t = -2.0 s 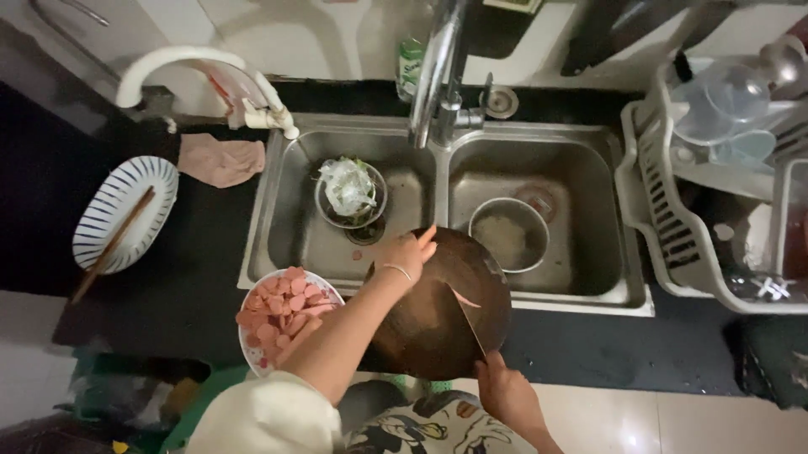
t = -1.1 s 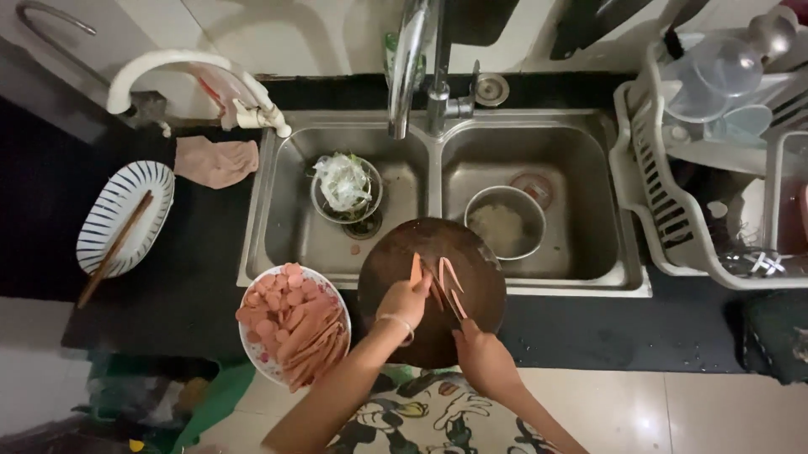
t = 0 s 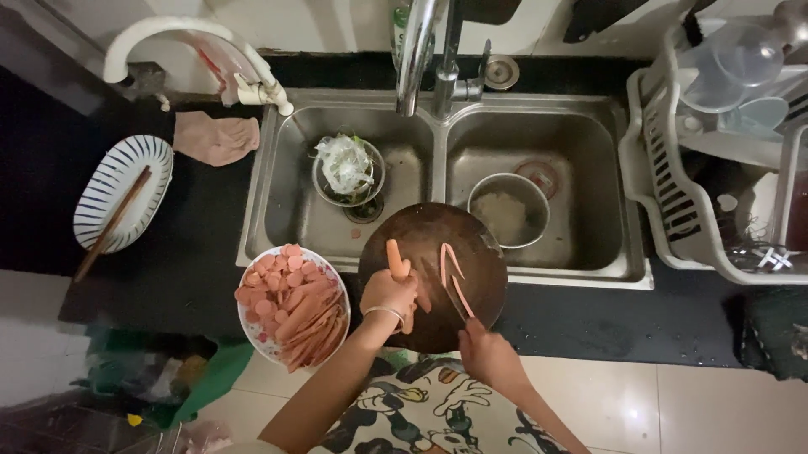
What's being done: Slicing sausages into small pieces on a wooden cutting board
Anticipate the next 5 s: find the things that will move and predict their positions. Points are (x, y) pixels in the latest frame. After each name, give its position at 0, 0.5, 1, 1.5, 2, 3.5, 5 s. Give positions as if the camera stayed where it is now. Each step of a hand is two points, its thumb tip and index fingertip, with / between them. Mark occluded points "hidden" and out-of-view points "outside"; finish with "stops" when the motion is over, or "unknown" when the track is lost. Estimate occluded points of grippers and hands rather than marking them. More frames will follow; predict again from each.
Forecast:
kitchen knife: (454, 300) (438, 299) (444, 293) (448, 294) (440, 292) (430, 293) (460, 288)
left hand: (409, 276)/(420, 287) (412, 271)/(408, 287) (413, 270)/(414, 273) (404, 274)/(410, 265) (407, 274)/(408, 269) (395, 288)/(403, 266) (417, 282)/(417, 261)

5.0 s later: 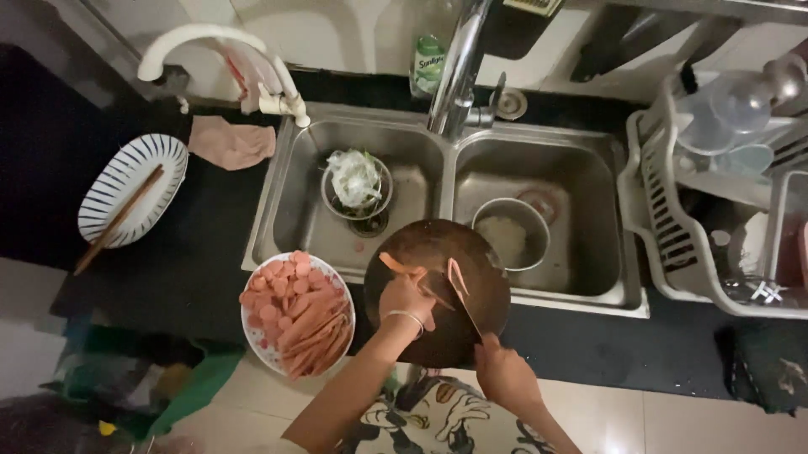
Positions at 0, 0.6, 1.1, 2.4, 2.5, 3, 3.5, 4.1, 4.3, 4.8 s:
kitchen knife: (465, 305) (455, 306) (454, 313) (432, 320) (432, 319) (433, 310) (418, 307) (423, 315) (422, 317) (437, 322)
handful of long sausage slices: (419, 282) (403, 299) (406, 305) (399, 300) (398, 299) (398, 298) (394, 292) stops
left hand: (425, 296)/(425, 275) (399, 303)/(392, 301) (403, 307)/(386, 308) (410, 303)/(392, 307) (407, 307)/(391, 307) (406, 306)/(394, 309) (398, 310)/(393, 310) (398, 312)/(387, 311) (399, 312)/(392, 311) (412, 305)/(397, 313)
right hand: (478, 351)/(486, 353) (468, 355)/(476, 356) (467, 359)/(475, 359) (447, 366)/(455, 357) (445, 365)/(454, 356) (447, 354)/(454, 353) (435, 350)/(442, 347) (445, 361)/(452, 356) (442, 361)/(451, 358) (448, 354)/(449, 326)

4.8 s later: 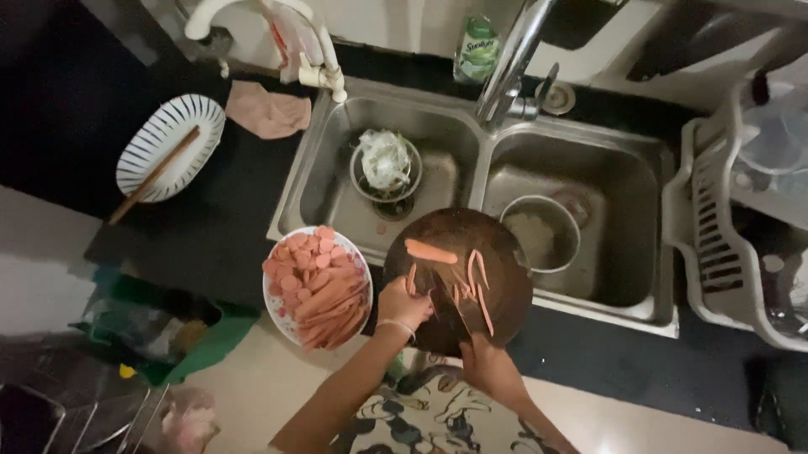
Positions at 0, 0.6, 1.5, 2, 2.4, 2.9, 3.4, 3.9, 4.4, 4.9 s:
kitchen knife: (454, 311) (438, 308) (459, 311) (464, 312) (449, 312) (442, 298) (434, 299) (440, 300) (431, 298) (441, 304)
handful of long sausage slices: (412, 280) (397, 272) (410, 279) (430, 298) (429, 301) (430, 303) (424, 300) (426, 300) (421, 296) hidden
left hand: (432, 292)/(417, 297) (400, 280)/(399, 293) (412, 276)/(411, 294) (429, 296)/(415, 295) (426, 296)/(416, 299) (429, 297)/(415, 301) (421, 298)/(414, 299) (420, 295)/(415, 297) (414, 296)/(412, 298) (412, 238)/(414, 242)
right hand: (463, 344)/(467, 317) (455, 347)/(460, 342) (458, 356)/(476, 356) (470, 348)/(476, 339) (467, 344)/(476, 347) (456, 343)/(466, 330) (454, 338)/(461, 341) (454, 343)/(460, 337) (438, 346)/(452, 332) (458, 328)/(471, 333)

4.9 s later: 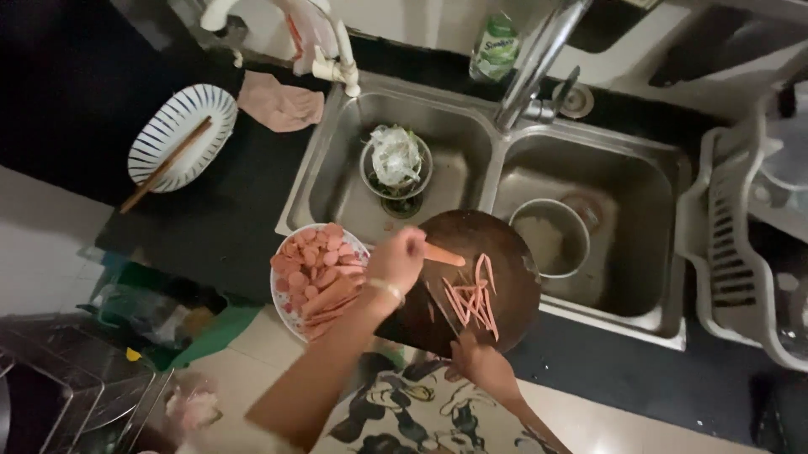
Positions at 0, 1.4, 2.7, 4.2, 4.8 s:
kitchen knife: (447, 311) (475, 316) (459, 297) (455, 310) (458, 305)
long flat sausage slice: (439, 253) (446, 304) (446, 297) (417, 296) (445, 309)
left hand: (422, 246)/(423, 250) (450, 307)/(439, 309) (445, 309)/(435, 303) (418, 286)/(426, 305) (443, 301)/(433, 308)
right hand: (463, 337)/(476, 343) (480, 360)/(487, 351) (467, 348)/(471, 346) stops

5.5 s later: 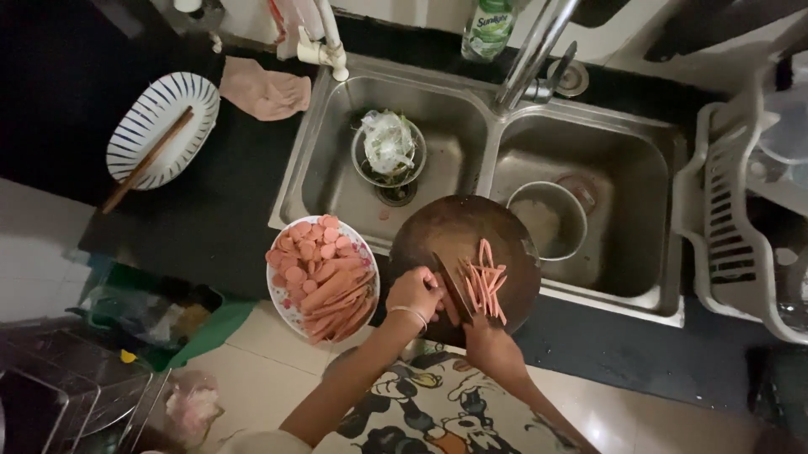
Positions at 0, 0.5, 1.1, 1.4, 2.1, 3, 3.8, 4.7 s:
kitchen knife: (453, 288) (454, 290) (449, 291) (446, 293) (454, 296) (472, 302) (471, 294) (458, 295)
long flat sausage slice: hidden hidden hidden hidden hidden hidden (325, 280) (442, 301)
left hand: (439, 288)/(435, 291) (433, 285)/(431, 293) (432, 284)/(434, 289) (433, 289)/(433, 289) (438, 294)/(435, 294) (446, 285)/(441, 298) (321, 283)/(321, 275) (444, 302)/(422, 291)
right hand: (468, 338)/(471, 339) (461, 338)/(469, 340) (462, 336)/(472, 331) (460, 336)/(466, 333) (472, 333)/(476, 339) (481, 349)/(486, 348) (482, 333)/(491, 333) (480, 336)/(487, 335)

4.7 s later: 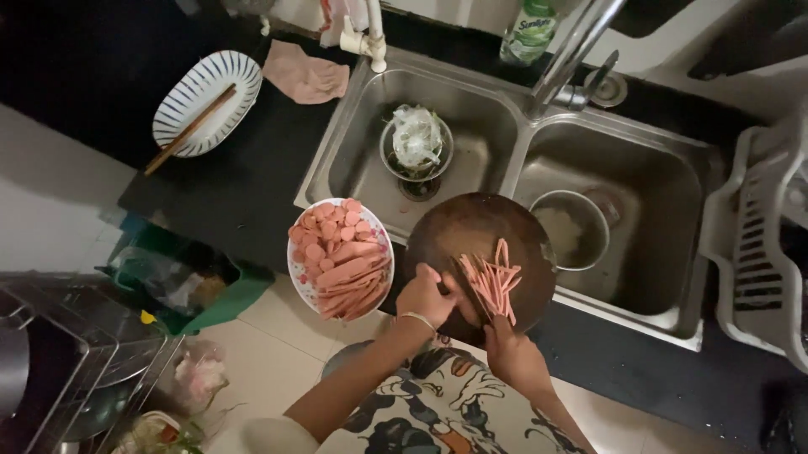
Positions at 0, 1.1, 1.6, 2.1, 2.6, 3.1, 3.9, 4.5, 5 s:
left hand: (457, 295)/(436, 282) (453, 288)/(443, 289) (450, 284)/(444, 288) (448, 285)/(445, 289) (448, 288)/(446, 290) (447, 283)/(445, 292) (454, 282)/(451, 307) (453, 288)/(451, 291) (455, 288)/(452, 293)
right hand: (488, 333)/(496, 333) (480, 338)/(489, 328) (501, 345)/(501, 343) (468, 355)/(475, 353) (479, 323)/(486, 331) (476, 329)/(484, 320) (478, 325)/(487, 327) (456, 343)/(482, 322) (460, 336)/(483, 317)

